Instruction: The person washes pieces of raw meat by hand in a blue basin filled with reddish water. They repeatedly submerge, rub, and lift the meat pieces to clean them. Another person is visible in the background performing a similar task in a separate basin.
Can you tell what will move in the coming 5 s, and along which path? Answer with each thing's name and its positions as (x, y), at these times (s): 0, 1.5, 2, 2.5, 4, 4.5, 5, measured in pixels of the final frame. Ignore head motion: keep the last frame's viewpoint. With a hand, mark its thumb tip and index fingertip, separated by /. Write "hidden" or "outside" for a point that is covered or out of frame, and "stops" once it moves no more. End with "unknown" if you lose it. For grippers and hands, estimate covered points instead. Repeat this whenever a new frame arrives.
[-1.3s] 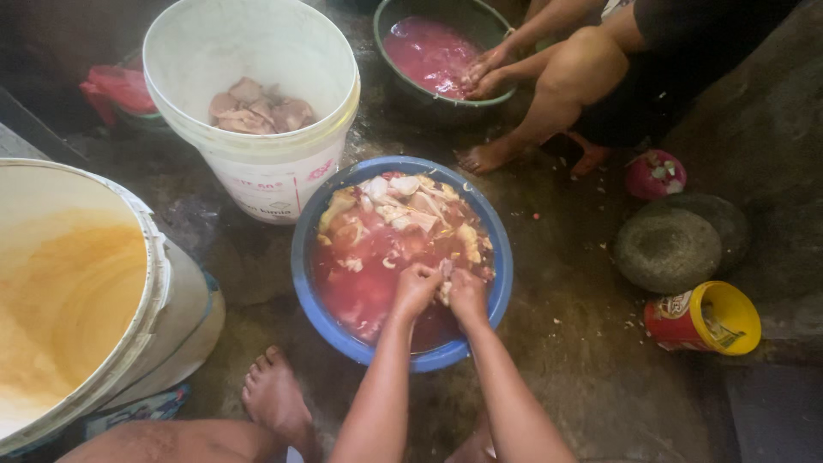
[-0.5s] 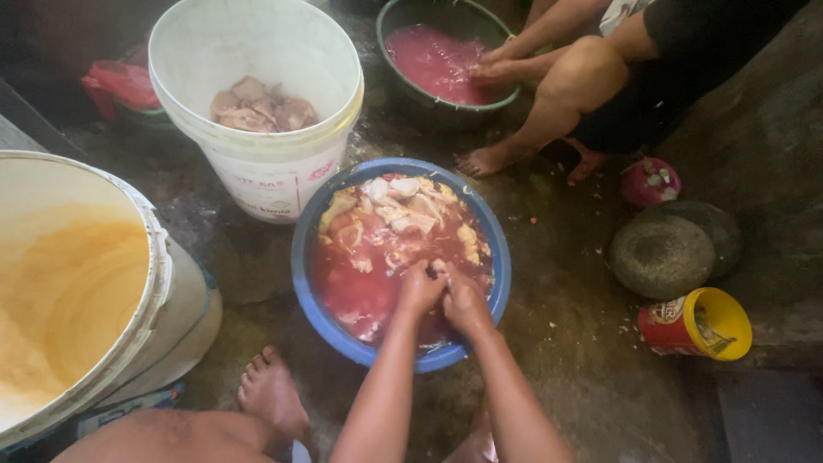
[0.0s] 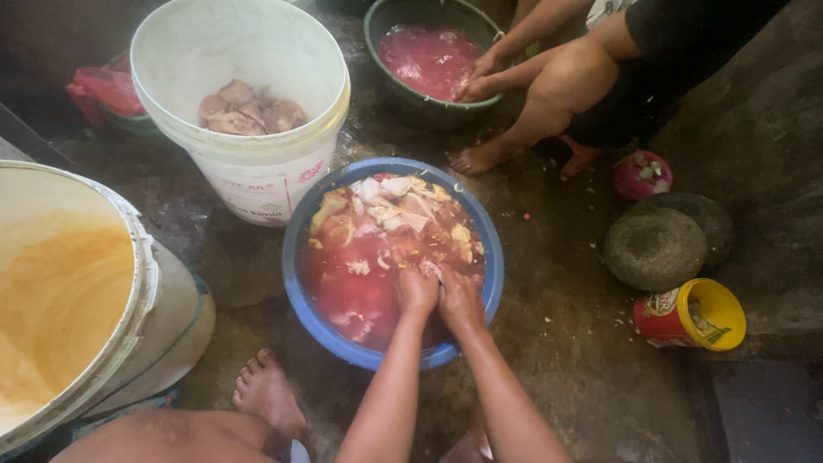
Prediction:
stringy raw meat scrap: (430, 269) (455, 264) (454, 265) (473, 258) hidden hidden hidden
pale raw meat chunk: hidden hidden hidden hidden hidden (401, 268) (413, 295)
left hand: (431, 266)/(426, 271) (448, 265)/(446, 268) (430, 268)/(440, 269) (404, 271)/(400, 273) (376, 246)/(396, 252) (399, 254)/(408, 256) (415, 270)/(423, 284)
right hand: (443, 283)/(438, 266) (461, 270)/(462, 262) (457, 270)/(458, 263) (475, 258)/(479, 247) (433, 274)/(419, 288) (440, 270)/(437, 276) (420, 272)/(427, 278)

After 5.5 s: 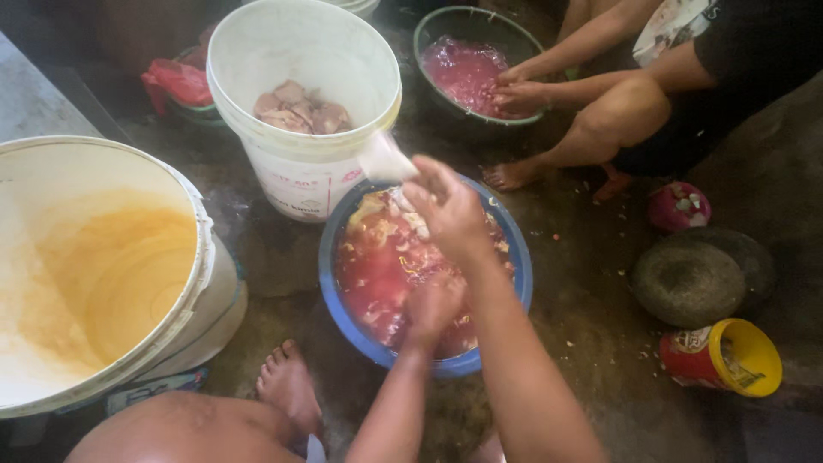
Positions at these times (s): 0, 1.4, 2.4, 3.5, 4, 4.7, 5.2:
pale raw meat chunk: (385, 158) (296, 95) stops
left hand: (456, 283)/(451, 286) (447, 274)/(444, 276) (454, 285)/(459, 274) (430, 265)/(430, 275) (440, 274)/(442, 287) (451, 280)/(448, 272) (444, 277)/(445, 273)
right hand: (410, 194)/(419, 167) (457, 288)/(459, 275) (457, 287)/(459, 282) (455, 290)/(457, 286) (449, 294)/(450, 288) (459, 290)/(463, 283) (454, 291)/(456, 285)

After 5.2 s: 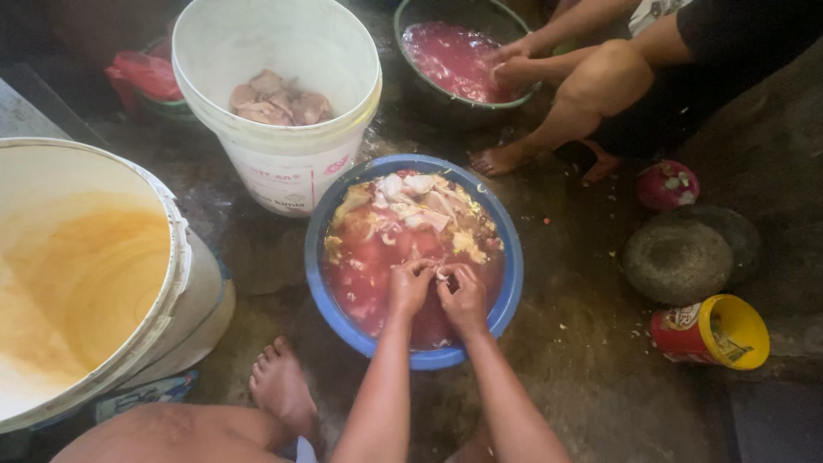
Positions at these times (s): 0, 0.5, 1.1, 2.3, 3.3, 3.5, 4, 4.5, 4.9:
pale meat piece with dangling skin: hidden hidden hidden (453, 315) (443, 272) (437, 271) (429, 261) (433, 259) (435, 258)
left hand: (431, 266)/(432, 262) (434, 267)/(438, 271) (426, 255)/(429, 266) (460, 302)/(459, 307) (445, 270)/(426, 258) (442, 270)/(437, 269) (427, 264)/(430, 266) (430, 272)/(438, 272) (434, 271)/(441, 270)
right hand: (441, 280)/(443, 273) (433, 283)/(434, 278) (443, 275)/(437, 273) (471, 277)/(468, 274) (462, 267)/(437, 279) (459, 262)/(431, 265) (433, 283)/(447, 278) (451, 276)/(452, 276) (447, 277)/(446, 278)

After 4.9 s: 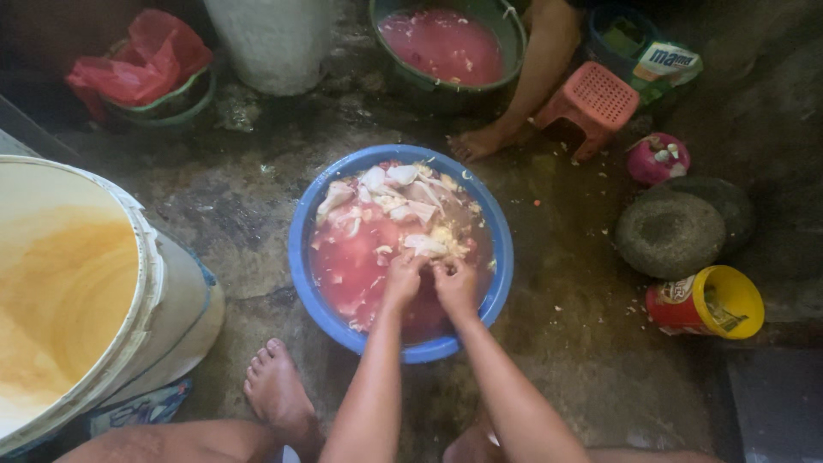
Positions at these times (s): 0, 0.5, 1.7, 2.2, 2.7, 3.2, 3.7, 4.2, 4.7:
pale meat piece with dangling skin: (423, 247) (422, 241) (420, 254) (429, 261) (438, 269) (445, 257) (456, 261) (443, 279) (441, 274)
left hand: (423, 260)/(430, 258) (412, 256)/(420, 257) (442, 256)/(447, 265) (399, 235)/(400, 239) (421, 230)/(416, 243) (443, 280)/(448, 274) (417, 254)/(426, 261) (412, 246)/(429, 253) (413, 252)/(419, 243)
right hand: (436, 265)/(435, 266) (446, 272)/(447, 272) (426, 277)/(420, 278) (418, 276)/(410, 295) (458, 276)/(450, 262) (457, 260)/(446, 265) (468, 258)/(460, 255) (448, 273)/(436, 271) (447, 269)/(436, 269)

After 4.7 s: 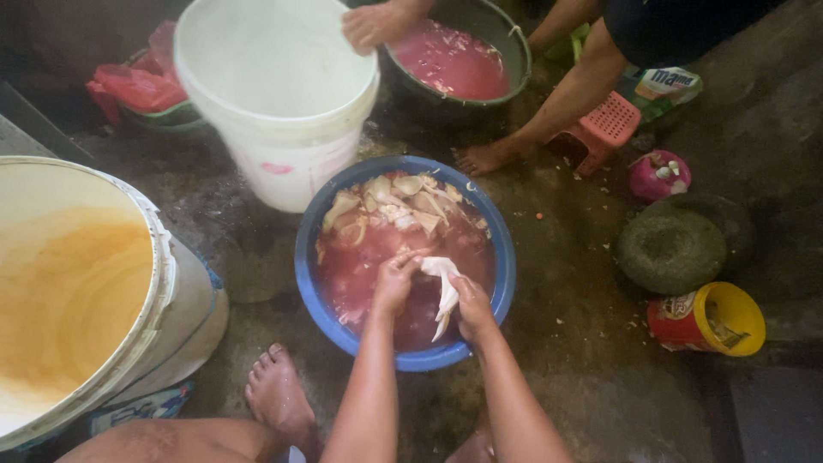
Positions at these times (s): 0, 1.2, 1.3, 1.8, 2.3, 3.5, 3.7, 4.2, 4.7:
pale meat piece with dangling skin: (444, 282) (398, 177) (361, 100) (282, 114) stops
left hand: (420, 258)/(426, 250) (419, 261)/(422, 267) (448, 273)/(440, 274) (450, 311)/(445, 307) (424, 260)/(421, 261) (431, 246)/(434, 259) (443, 250)/(436, 257) (443, 261)/(439, 270) (456, 262)/(446, 269)
right hand: (452, 276)/(442, 276) (398, 193)/(400, 171) (375, 150)/(388, 117) (445, 271)/(447, 266) (438, 279)/(437, 271) (450, 218)/(461, 202) (446, 143)/(452, 102) (403, 117)/(408, 63) (424, 86)/(423, 60)

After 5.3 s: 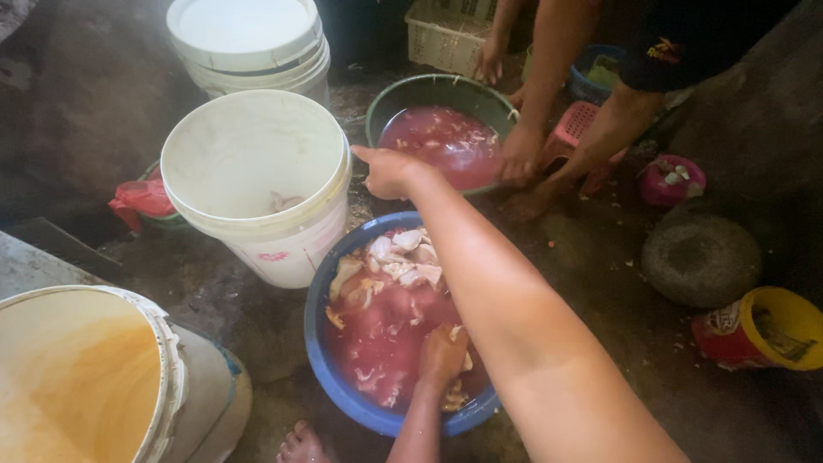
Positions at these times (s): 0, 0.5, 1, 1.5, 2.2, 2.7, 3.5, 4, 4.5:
whitish raw meat piece: (460, 345) (461, 346) (460, 342) (453, 332) (445, 334) (451, 314) (456, 324) (459, 332) (454, 337)
left hand: (464, 327)/(458, 331) (462, 326)/(456, 330) (463, 326)/(450, 326) (454, 321)/(447, 324) (432, 311)/(426, 305) (469, 310)/(475, 326) (413, 283)/(418, 294) (382, 277)/(386, 287) (435, 321)/(436, 319)
right hand: (376, 182)/(359, 147) (385, 189)/(370, 147) (378, 193)/(362, 153) (364, 169)/(347, 145) (449, 337)/(446, 337) (469, 321)/(457, 318) (450, 330)/(441, 323) (470, 340)/(461, 331) (456, 343)/(452, 334)

